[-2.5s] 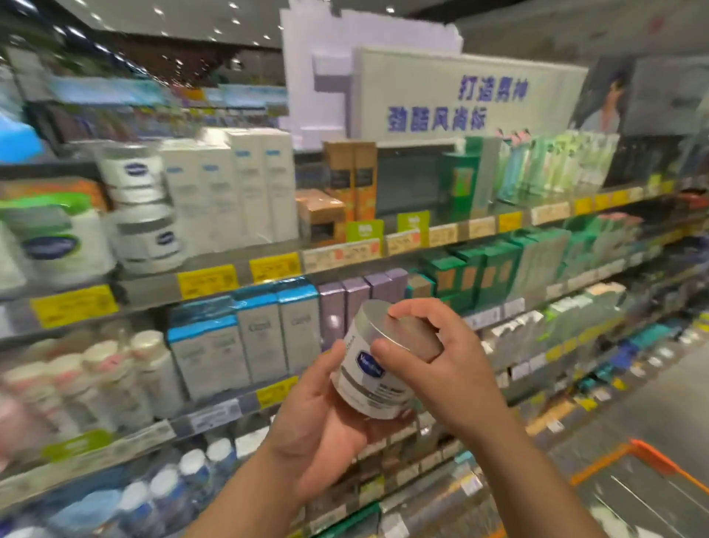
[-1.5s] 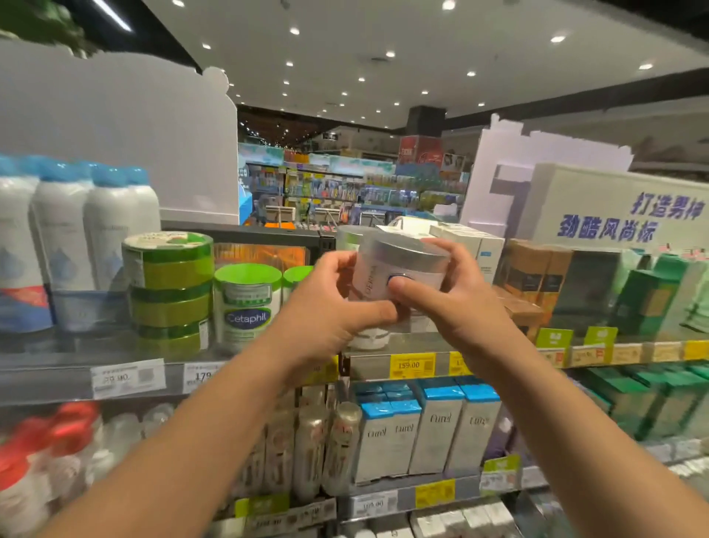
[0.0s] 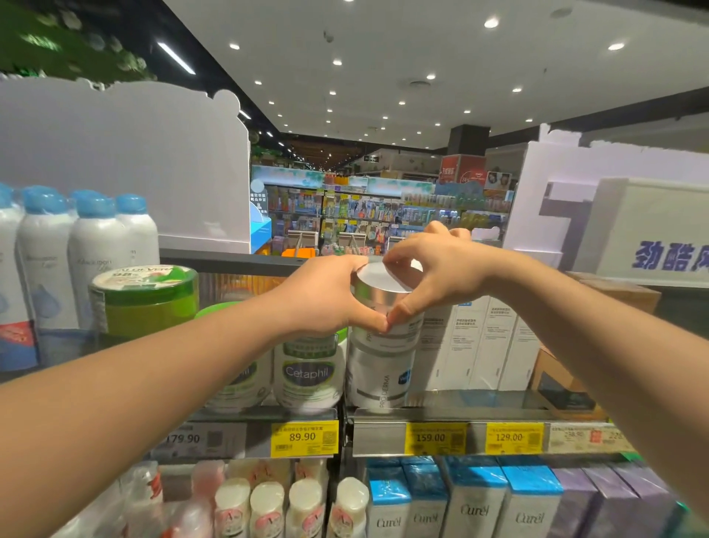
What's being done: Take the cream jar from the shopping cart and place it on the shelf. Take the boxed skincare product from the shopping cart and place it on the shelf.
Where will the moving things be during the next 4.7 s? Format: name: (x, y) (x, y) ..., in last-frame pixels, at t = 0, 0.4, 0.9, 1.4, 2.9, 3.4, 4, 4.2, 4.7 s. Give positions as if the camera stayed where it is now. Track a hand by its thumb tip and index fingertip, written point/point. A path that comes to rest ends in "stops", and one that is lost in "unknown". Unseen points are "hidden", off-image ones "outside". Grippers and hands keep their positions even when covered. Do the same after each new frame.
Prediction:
white Vaseline cream jar with silver lid: (387, 307) (385, 310) (386, 310) (380, 322) hidden hidden hidden hidden hidden
left hand: (393, 327)/(387, 284) (391, 325)/(374, 280) (392, 310)/(366, 232) (401, 323)/(364, 241) unknown
right hand: (381, 316)/(403, 282) (382, 318)/(383, 278) (385, 294)/(390, 258) (429, 299)/(424, 263) unknown

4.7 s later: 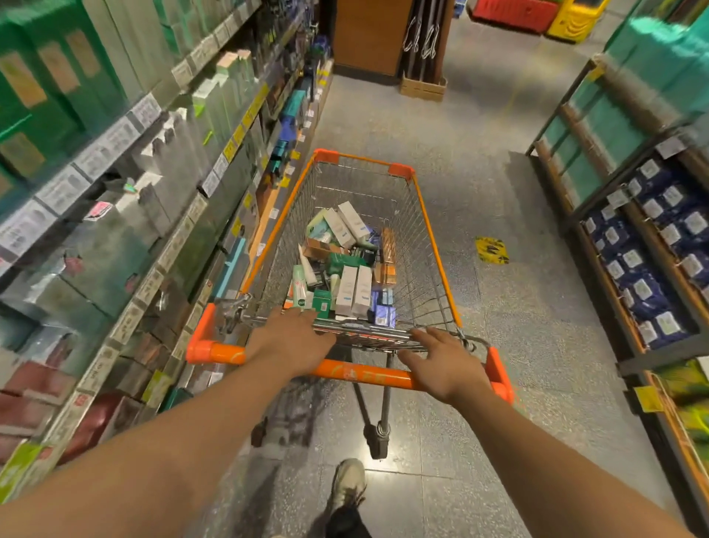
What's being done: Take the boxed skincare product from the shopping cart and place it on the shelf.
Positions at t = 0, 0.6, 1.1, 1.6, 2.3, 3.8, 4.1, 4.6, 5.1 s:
orange-trimmed wire shopping cart: (351, 272) (372, 230) (364, 222) (361, 209) stops
tall white skincare box with blue label: (362, 291) (362, 291) (362, 291) (362, 291) (362, 273) (326, 185) (244, 145) outside hidden
left hand: (333, 331)/(314, 306) (345, 281)/(322, 263) (339, 253)/(317, 265) (341, 220)/(332, 230) (340, 236)/(328, 245) (323, 141)/(318, 118) (229, 90)/(225, 48) outside unknown
right hand: (401, 347)/(411, 324) (399, 288)/(410, 278) (393, 273)/(401, 277) (376, 246)/(383, 257) (351, 262)/(363, 283) (337, 146)/(343, 120) (235, 77)/(242, 48) outside unknown

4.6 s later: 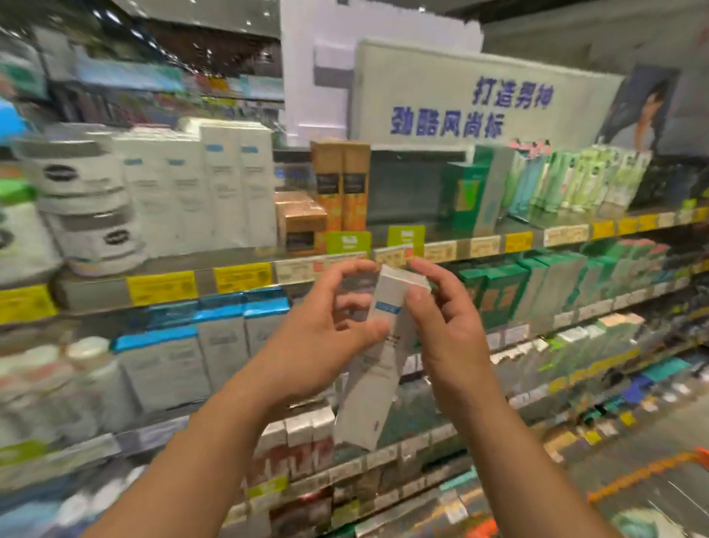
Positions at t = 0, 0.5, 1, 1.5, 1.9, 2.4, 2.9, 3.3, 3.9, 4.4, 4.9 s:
tall white skincare box with blue label: (379, 357) (254, 257) (246, 187) (244, 176) (250, 185) (258, 193) (263, 197) (264, 197) (264, 197) (264, 197) hidden
left hand: (387, 329)/(380, 272) (236, 219)/(213, 173) (228, 191)/(219, 151) (229, 173)/(218, 131) (237, 186)/(220, 147) (252, 200)/(237, 168) (259, 207)/(241, 179) (250, 187)/(215, 168) (218, 247)/(243, 233) (356, 372)/(375, 359) (582, 478)/(588, 473)
right hand: (401, 286)/(406, 269) (226, 303)/(254, 244) (212, 228)/(234, 169) (236, 121)/(247, 81) (240, 143)/(240, 105) (250, 155)/(251, 116) (258, 154)/(259, 114) (263, 151)/(278, 120) (291, 245)/(304, 216) (415, 384)/(421, 354) (635, 523)/(643, 499)

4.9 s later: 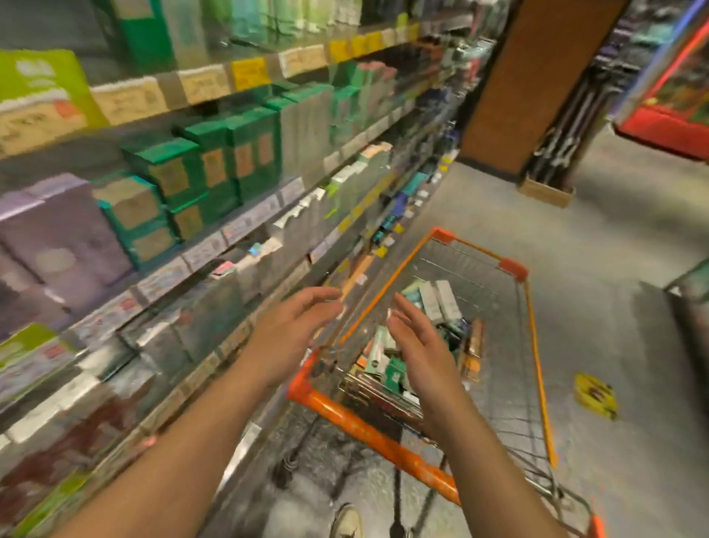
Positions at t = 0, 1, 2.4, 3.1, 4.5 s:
tall white skincare box with blue label: hidden (433, 354) (430, 359) (385, 260) hidden
left hand: (340, 303)/(349, 293) (434, 317)/(432, 320) (418, 296)/(413, 304) (400, 253)/(375, 226) unknown
right hand: (387, 312)/(392, 289) (439, 350)/(458, 361) (429, 348)/(443, 353) (399, 225)/(401, 231) unknown

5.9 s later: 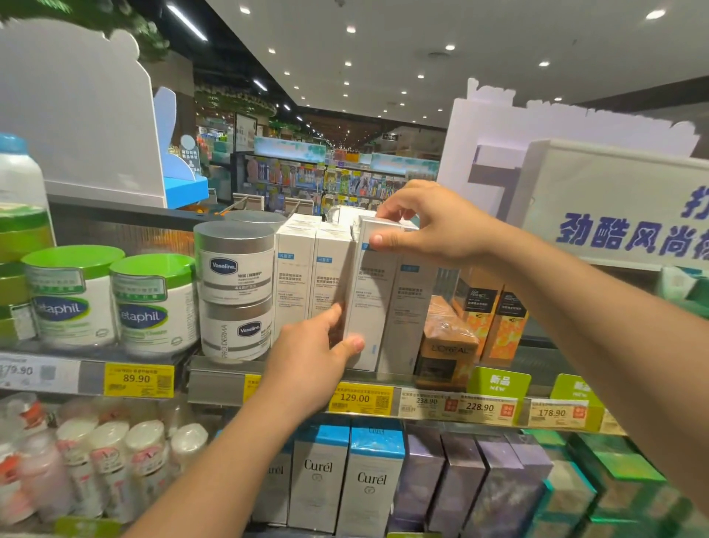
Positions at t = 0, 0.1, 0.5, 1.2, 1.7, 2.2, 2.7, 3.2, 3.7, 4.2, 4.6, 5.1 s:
left hand: (358, 330)/(340, 292) (358, 334)/(339, 296) (355, 336)/(338, 299) (354, 320)/(346, 290) (365, 351)/(357, 318) (468, 516)/(475, 446) outside unknown
right hand: (368, 238)/(377, 227) (363, 243)/(375, 232) (363, 256)/(371, 230) (372, 221)/(380, 212) (405, 281)/(409, 259) (547, 507)/(547, 472) outside unknown

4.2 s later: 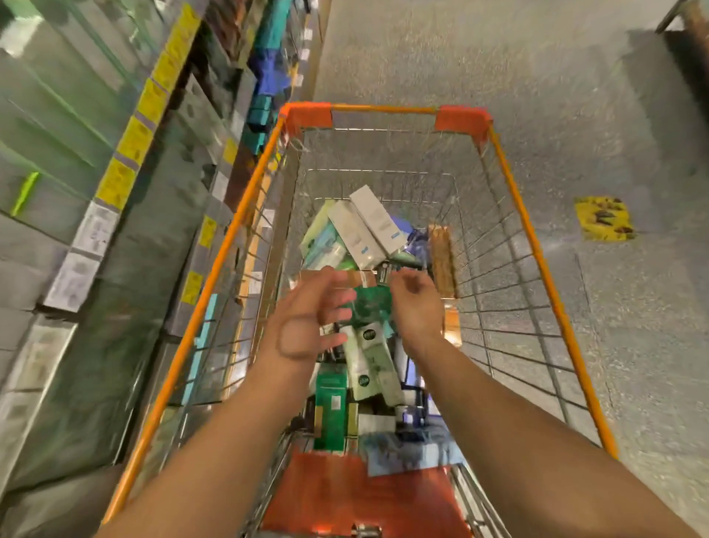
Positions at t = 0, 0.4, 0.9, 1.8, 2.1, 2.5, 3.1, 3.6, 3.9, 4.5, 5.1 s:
tall white skincare box with blue label: (378, 220) (377, 220) (374, 231) (152, 233) hidden hidden hidden hidden hidden hidden hidden
left hand: (342, 265)/(352, 278) (322, 281)/(344, 283) (315, 289)/(340, 293) outside unknown
right hand: (390, 269)/(393, 273) (399, 242)/(415, 233) (373, 258)/(388, 250) outside unknown

